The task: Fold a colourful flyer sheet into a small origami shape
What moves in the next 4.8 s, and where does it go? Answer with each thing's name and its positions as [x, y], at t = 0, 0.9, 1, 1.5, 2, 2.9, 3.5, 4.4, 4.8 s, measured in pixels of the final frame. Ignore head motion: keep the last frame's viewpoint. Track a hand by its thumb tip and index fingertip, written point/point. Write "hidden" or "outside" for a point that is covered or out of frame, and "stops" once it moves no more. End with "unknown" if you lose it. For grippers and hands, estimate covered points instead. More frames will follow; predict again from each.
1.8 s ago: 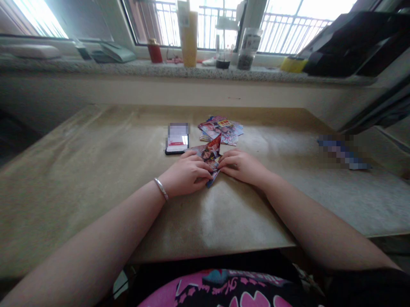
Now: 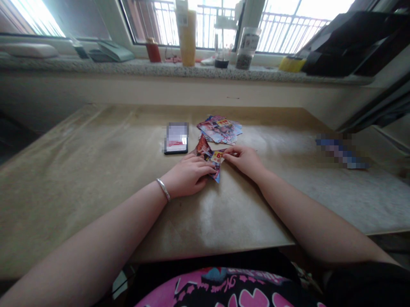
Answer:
folded colourful flyer sheet: [212, 159] [212, 161] [213, 160] [212, 160] [212, 160] [212, 165] [213, 166] [214, 163] [211, 167]
left hand: [206, 179]/[217, 174] [210, 184]/[221, 181] [212, 184]/[221, 178] [210, 186]/[221, 176] [211, 184]/[220, 175] [209, 183]/[217, 149] [212, 183]/[213, 157] [209, 181]/[207, 167] [213, 190]/[210, 141]
right hand: [222, 155]/[223, 156] [223, 156]/[226, 147] [223, 155]/[225, 151] [221, 157]/[226, 162] [220, 162]/[221, 163] [218, 165]/[216, 163] [220, 159]/[224, 163] [220, 158]/[225, 161] [217, 163]/[219, 163]

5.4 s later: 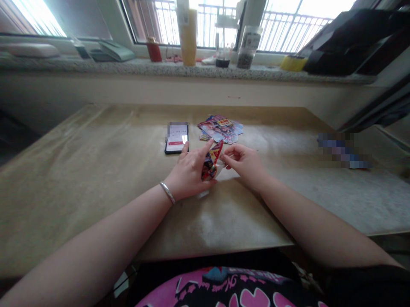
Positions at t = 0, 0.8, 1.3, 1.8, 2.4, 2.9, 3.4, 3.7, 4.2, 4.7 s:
left hand: [213, 180]/[213, 139] [211, 166]/[208, 134] [212, 167]/[211, 145] [210, 164]/[209, 158] [212, 162]/[209, 151] [213, 162]/[210, 157] [210, 159]/[210, 159] [213, 162]/[211, 162] [211, 161]/[209, 164] [213, 164]/[210, 166]
right hand: [218, 157]/[223, 157] [221, 159]/[220, 159] [222, 159]/[222, 160] [220, 162]/[218, 158] [222, 158]/[221, 159] [222, 160]/[221, 161] [222, 160]/[221, 160] [221, 162]/[221, 162] [221, 162]/[221, 165] [219, 165]/[218, 167]

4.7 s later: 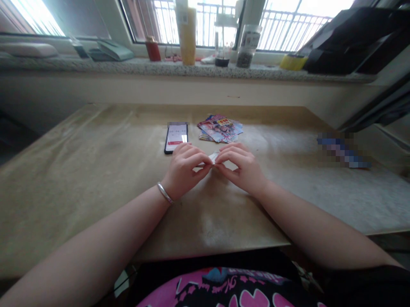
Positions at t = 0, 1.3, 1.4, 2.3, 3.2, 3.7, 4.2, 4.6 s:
left hand: [212, 164]/[209, 166] [212, 165]/[208, 169] [212, 165]/[208, 170] [210, 162]/[204, 168] [210, 163]/[205, 164] [210, 162]/[207, 162] [207, 159]/[205, 159] [208, 162]/[208, 150]

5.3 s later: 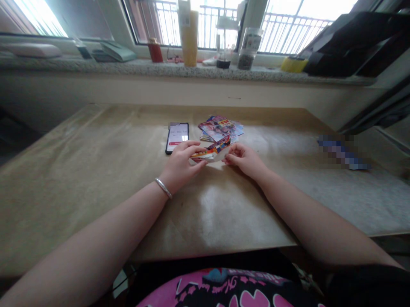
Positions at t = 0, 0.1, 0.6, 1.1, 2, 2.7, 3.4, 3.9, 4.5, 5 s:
left hand: [206, 161]/[205, 152] [205, 160]/[204, 150] [203, 158]/[205, 151] [205, 164]/[210, 160] [206, 164]/[190, 131] [204, 160]/[196, 135] [211, 162]/[207, 155] [215, 167]/[210, 156] stops
right hand: [222, 157]/[229, 154] [222, 158]/[228, 156] [223, 159]/[225, 152] [224, 159]/[224, 144] [226, 158]/[227, 154] [223, 159]/[227, 155] [218, 161]/[217, 158] [215, 159]/[217, 159] [212, 164]/[216, 158] [210, 166]/[217, 160]

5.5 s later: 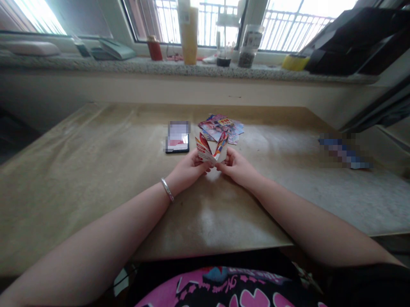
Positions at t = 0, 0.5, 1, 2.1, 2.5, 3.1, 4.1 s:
folded colourful flyer sheet: [212, 153] [212, 156] [211, 156] [213, 163] stops
right hand: [213, 167]/[216, 156] [213, 162]/[219, 162] [211, 164]/[215, 162] [217, 157]/[222, 158] [214, 161]/[219, 159] [214, 163]/[218, 162] [217, 165]/[217, 164]

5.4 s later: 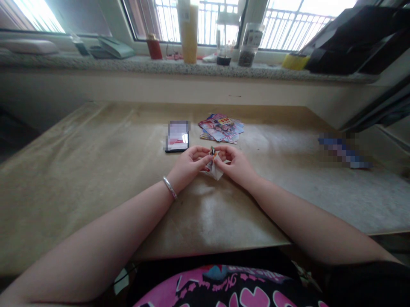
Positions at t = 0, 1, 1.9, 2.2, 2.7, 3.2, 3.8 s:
left hand: [215, 159]/[209, 154] [215, 162]/[210, 152] [210, 167]/[215, 161] [211, 168]/[212, 166] [210, 170]/[211, 169] [209, 169]/[210, 169] [206, 168]/[210, 169]
right hand: [212, 160]/[213, 152] [216, 163]/[215, 152] [216, 163]/[215, 163] [213, 169]/[215, 162] [212, 175]/[215, 162] [217, 166]/[216, 163] [215, 168]/[213, 164]

